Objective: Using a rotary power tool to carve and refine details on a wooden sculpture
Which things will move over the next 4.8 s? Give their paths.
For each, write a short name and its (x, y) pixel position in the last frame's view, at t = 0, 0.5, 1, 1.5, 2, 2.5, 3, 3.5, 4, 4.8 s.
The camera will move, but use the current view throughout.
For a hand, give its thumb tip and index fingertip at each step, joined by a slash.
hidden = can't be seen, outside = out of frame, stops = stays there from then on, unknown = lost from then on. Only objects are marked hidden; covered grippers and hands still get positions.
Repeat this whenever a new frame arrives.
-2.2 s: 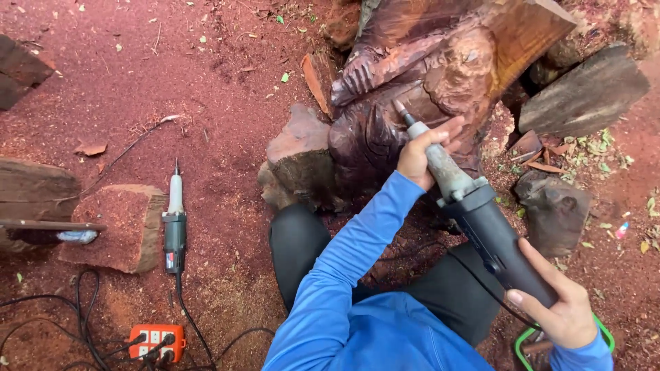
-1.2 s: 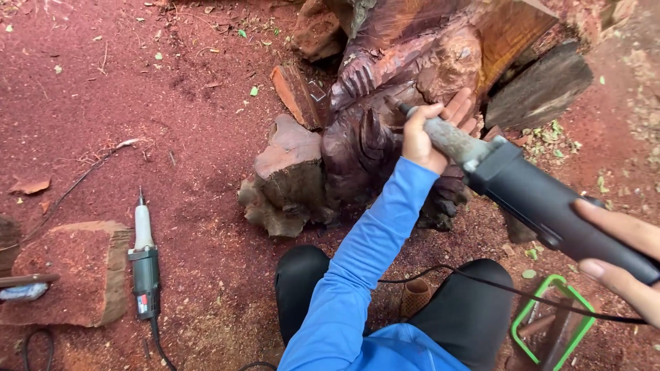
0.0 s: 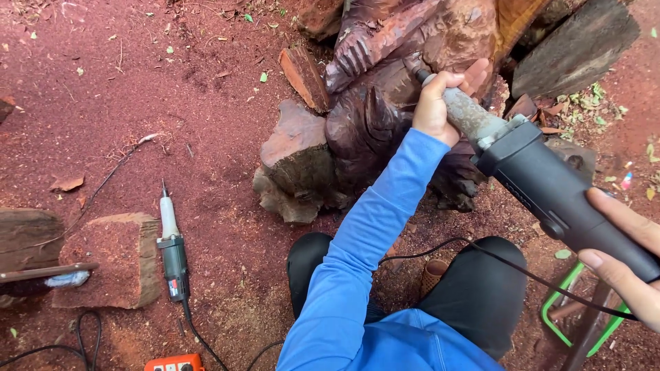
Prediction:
black and silver rotary grinder: (518, 159) (516, 166) (423, 207) (408, 187) (412, 194) (433, 203) (440, 247) (419, 207) (407, 199) (406, 201)
left hand: (463, 79)/(457, 87) (468, 81)/(462, 91) (451, 133)/(444, 124) (435, 106)/(426, 105) (436, 115)/(426, 117) (466, 123)/(455, 124) (465, 181)/(471, 164) (441, 127)/(438, 127) (431, 123)/(431, 125) (424, 125)/(430, 123)
right hand: (587, 254)/(593, 193) (578, 262)/(587, 203) (409, 280)/(414, 249) (401, 258)/(395, 229) (407, 265)/(407, 243) (419, 267)/(422, 241) (435, 307)/(432, 262) (421, 295)/(441, 225) (398, 286)/(426, 219) (400, 286)/(428, 218)

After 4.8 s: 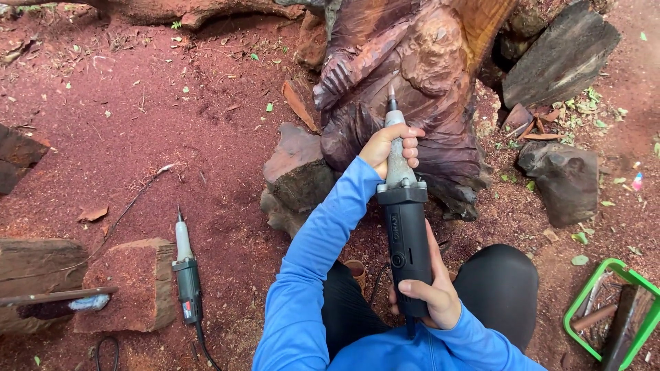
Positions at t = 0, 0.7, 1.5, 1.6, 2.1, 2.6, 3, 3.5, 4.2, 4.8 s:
black and silver rotary grinder: (403, 203) (405, 205) (406, 202) (405, 201) (406, 198) (406, 201) (413, 205) (430, 205) (456, 202) (460, 197)
left hand: (415, 133)/(421, 131) (412, 136)/(424, 132) (422, 133)/(418, 133) (422, 132)/(418, 131) (420, 129)/(418, 128) (418, 131)/(416, 132) (418, 133)/(420, 134) (421, 137)/(422, 136) (427, 138)/(427, 139) (431, 137)/(431, 139)
right hand: (401, 283)/(425, 218) (406, 288)/(429, 220) (399, 281)/(426, 217) (396, 279)/(425, 217) (399, 276)/(426, 213) (402, 279)/(428, 214) (418, 283)/(436, 215) (454, 282)/(455, 213) (498, 271)/(481, 202) (510, 262)/(487, 198)

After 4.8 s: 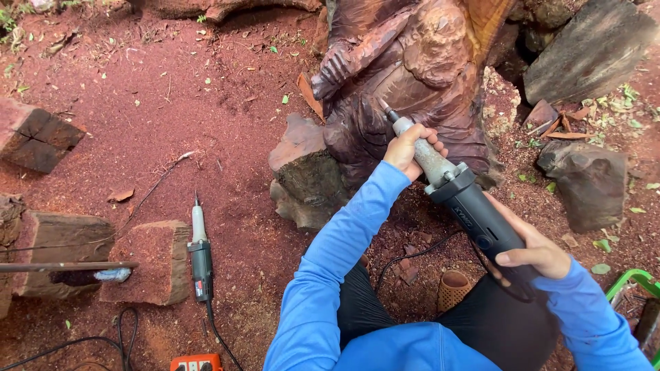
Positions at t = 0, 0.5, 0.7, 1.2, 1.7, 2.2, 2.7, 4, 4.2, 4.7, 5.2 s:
black and silver rotary grinder: (456, 193) (449, 196) (445, 194) (437, 199) (435, 205) (447, 206) (451, 200) (433, 207) (440, 215) (454, 201) (460, 201)
left hand: (431, 131)/(431, 133) (442, 128)/(438, 129) (444, 126)/(441, 127) (439, 134)/(436, 136) (439, 140)/(441, 140) (483, 137)/(472, 133) (468, 128)/(458, 130) (466, 139)/(452, 141) (475, 139)/(469, 144) (481, 127)/(475, 122) (477, 128)/(475, 120)
right hand: (498, 260)/(482, 194) (476, 266)/(470, 200) (467, 268)/(466, 201) (455, 270)/(457, 208) (445, 277)/(453, 209) (433, 265)/(435, 234) (447, 263)/(447, 237) (419, 268)/(421, 235) (424, 272)/(431, 243) (448, 255)/(453, 226) (453, 261)/(456, 228)

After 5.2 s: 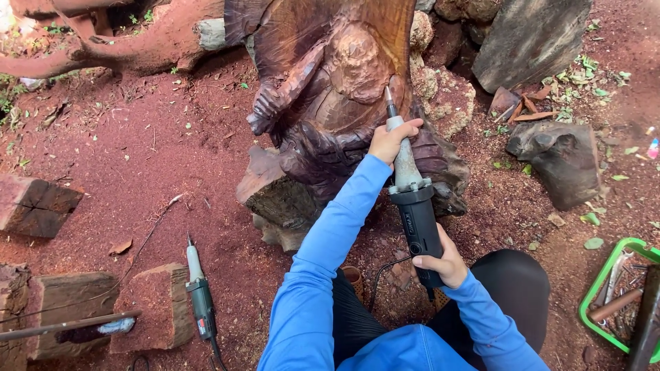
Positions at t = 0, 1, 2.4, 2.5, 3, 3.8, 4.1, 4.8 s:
black and silver rotary grinder: (414, 201) (414, 199) (421, 200) (422, 200) (419, 198) (429, 198) (434, 194) (439, 192)
left hand: (418, 128)/(417, 121) (417, 125)/(416, 124) (430, 131)/(421, 129) (431, 129)/(420, 130) (425, 132)/(416, 132) (436, 127)/(418, 132) (437, 128)/(419, 128) (431, 124)/(420, 126)
right hand: (413, 261)/(413, 228) (411, 261)/(413, 225) (420, 255)/(420, 224) (419, 254)/(416, 226) (417, 250)/(416, 219) (431, 257)/(428, 233) (437, 251)/(434, 225) (445, 253)/(444, 213)

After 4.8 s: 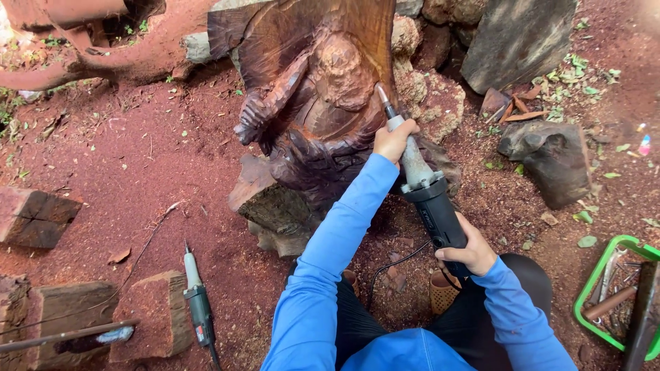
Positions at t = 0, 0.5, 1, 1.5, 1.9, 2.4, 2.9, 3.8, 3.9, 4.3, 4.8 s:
black and silver rotary grinder: (429, 196) (427, 195) (430, 194) (440, 189) (452, 179) (456, 175) (458, 170) (446, 176) (444, 174) (440, 172) (440, 179)
left hand: (419, 128)/(408, 130) (412, 127)/(402, 129) (421, 126)/(410, 127) (418, 123)/(412, 128) (422, 113)/(411, 117) (420, 111)/(409, 117) (420, 110)/(409, 114) (423, 104)/(418, 113) (418, 102)/(416, 110) (417, 101)/(415, 109) (420, 110)/(414, 115)
right hand: (435, 256)/(434, 217) (437, 254)/(436, 213) (438, 258)/(436, 221) (457, 249)/(453, 209) (475, 240)/(469, 197) (484, 235)/(475, 193) (489, 230)/(475, 184) (460, 242)/(460, 198) (454, 242)/(456, 197) (452, 239)/(454, 198) (451, 242)/(451, 204)

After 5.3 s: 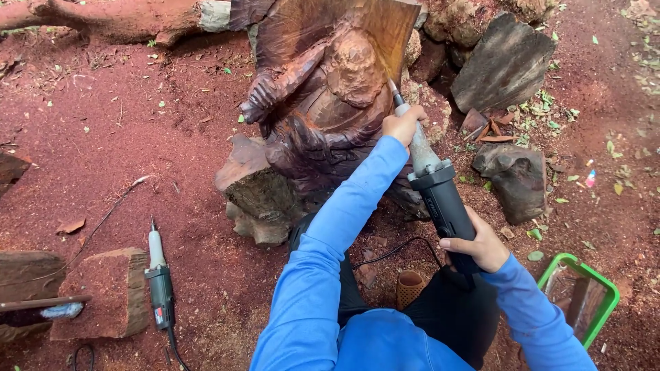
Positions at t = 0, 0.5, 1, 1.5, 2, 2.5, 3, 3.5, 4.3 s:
black and silver rotary grinder: (434, 184) (439, 184) (450, 184) (448, 178) (447, 182) (449, 184) (439, 180) (441, 185) (423, 199)
left hand: (424, 116)/(419, 122) (425, 118)/(419, 124) (440, 114)/(424, 119) (434, 108)/(421, 114) (433, 113)/(424, 118) (431, 119)/(416, 123) (430, 112)/(424, 117) (427, 120)/(421, 125) (419, 135)/(414, 137)
right hand: (440, 246)/(443, 212) (447, 243)/(449, 206) (460, 240)/(471, 194) (460, 229)/(462, 192) (459, 233)/(459, 197) (462, 238)/(460, 202) (448, 232)/(452, 196) (450, 240)/(450, 205) (428, 248)/(425, 224)

